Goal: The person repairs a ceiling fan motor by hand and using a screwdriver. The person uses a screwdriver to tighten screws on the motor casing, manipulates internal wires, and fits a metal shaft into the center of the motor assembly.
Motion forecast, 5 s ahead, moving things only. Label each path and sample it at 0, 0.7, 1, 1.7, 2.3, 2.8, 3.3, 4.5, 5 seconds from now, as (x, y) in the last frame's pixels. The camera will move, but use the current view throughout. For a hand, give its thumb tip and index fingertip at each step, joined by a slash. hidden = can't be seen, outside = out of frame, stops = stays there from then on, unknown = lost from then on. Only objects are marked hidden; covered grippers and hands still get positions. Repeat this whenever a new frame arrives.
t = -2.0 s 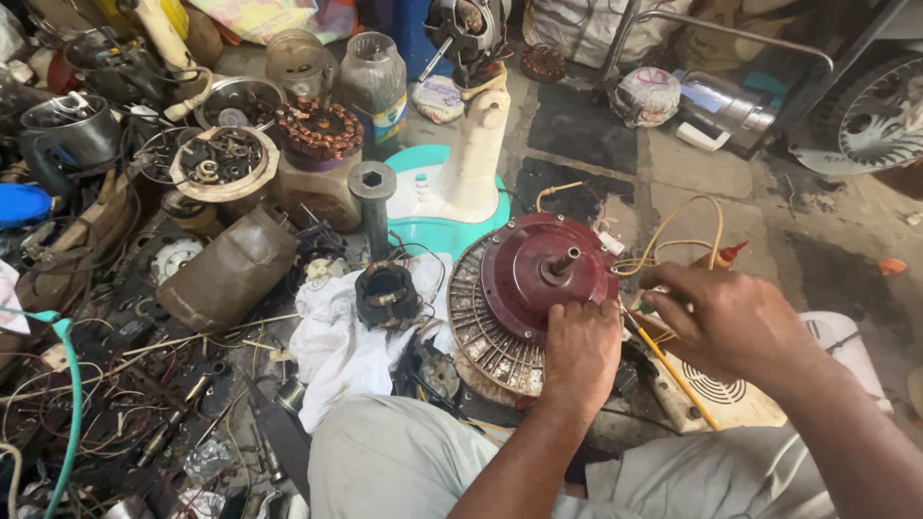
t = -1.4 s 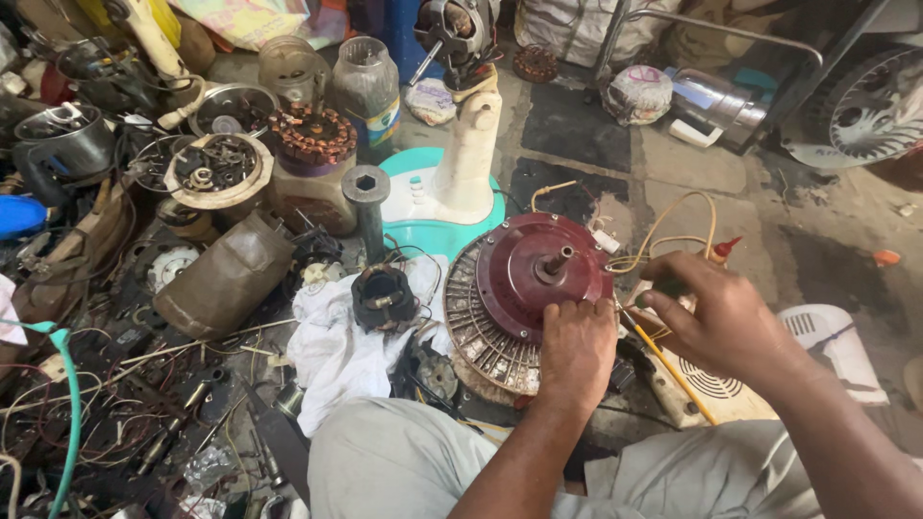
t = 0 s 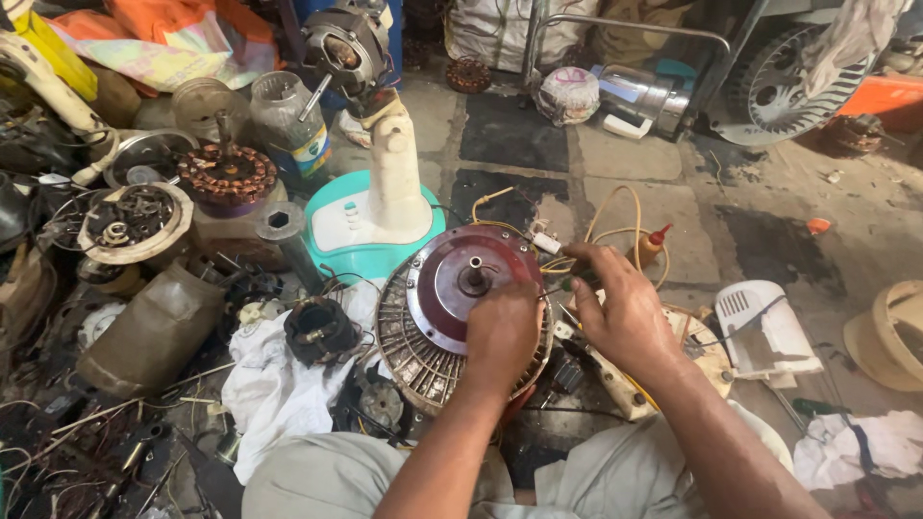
green-handled screwdriver: (574, 274) (542, 265) (545, 267) (554, 270) (562, 276) (587, 368) (548, 411) hidden hidden
left hand: (532, 301)/(531, 298) (533, 303)/(534, 307) (531, 305)/(533, 313) (531, 309)/(534, 316) (533, 308)/(536, 312) (539, 296)/(538, 303) (539, 295)/(536, 299) (547, 295)/(539, 298) (599, 392)/(603, 373)
right hand: (578, 284)/(571, 248) (547, 275)/(549, 245) (552, 280)/(552, 258) (559, 284)/(560, 259) (577, 285)/(571, 266) (592, 382)/(591, 362) (552, 422)/(550, 389) (560, 390)/(567, 368) (601, 349)/(590, 349)

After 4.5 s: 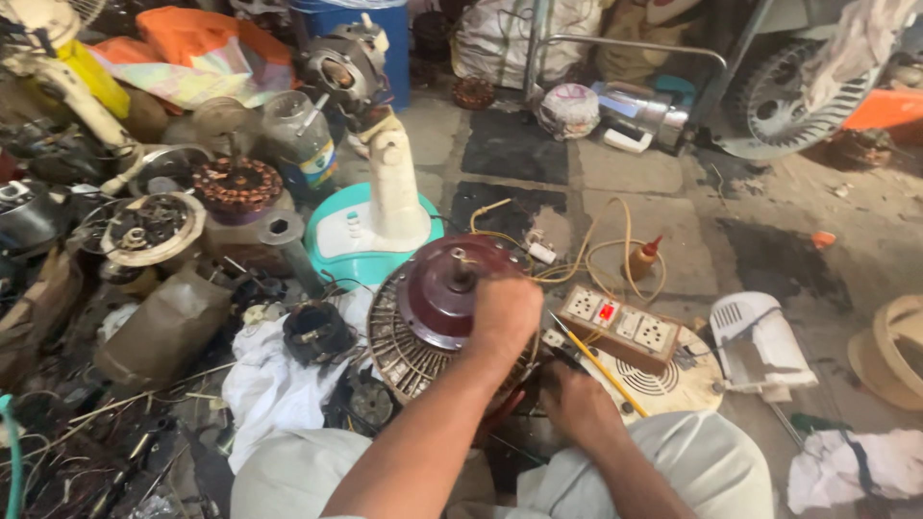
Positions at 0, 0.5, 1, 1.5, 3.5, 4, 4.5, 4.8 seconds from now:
maroon ceiling fan motor: (459, 291) (465, 287) (465, 283) (462, 283) (477, 298) (479, 304) stops
left hand: (531, 299)/(524, 303) (569, 390)/(573, 371) (483, 273)/(436, 228) (478, 266)/(438, 232) (492, 282)/(462, 247) unknown
right hand: (544, 392)/(553, 371) (587, 353)/(575, 353) (544, 294)/(535, 289) (528, 293)/(520, 289) (718, 515)/(719, 497) outside outside (685, 466)/(694, 439)

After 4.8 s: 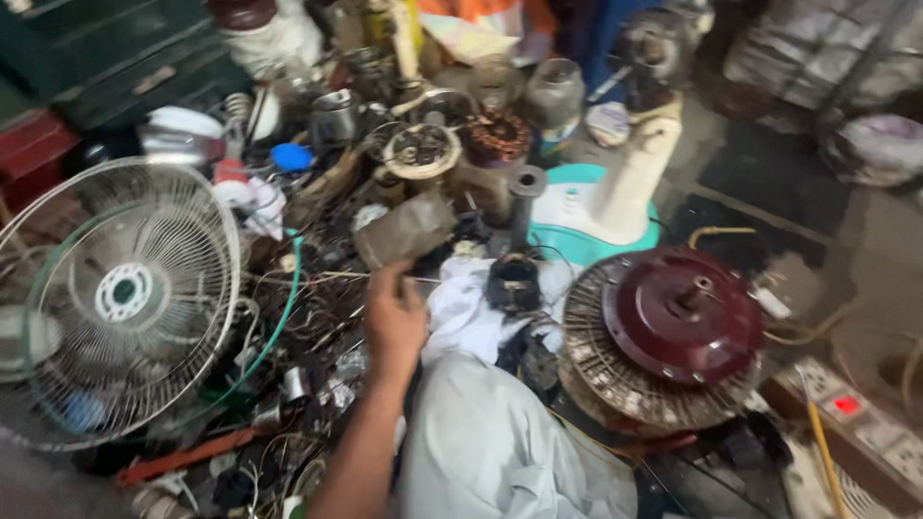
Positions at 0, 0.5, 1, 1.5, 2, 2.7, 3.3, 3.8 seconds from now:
maroon ceiling fan motor: (682, 314) (682, 314) (682, 314) (682, 314) (453, 231) (489, 249) (496, 239) (490, 280)
flanged metal shaft: (522, 208) (522, 208) (321, 206) (317, 198) (318, 221) (637, 333) (593, 286) (614, 283)
left hand: (407, 284)/(404, 266) (195, 371)/(187, 362) (359, 200)/(331, 183) (350, 193)/(331, 177) (342, 209)/(317, 189) (523, 267)/(470, 191) (527, 242)/(492, 172) (531, 264)/(489, 207)

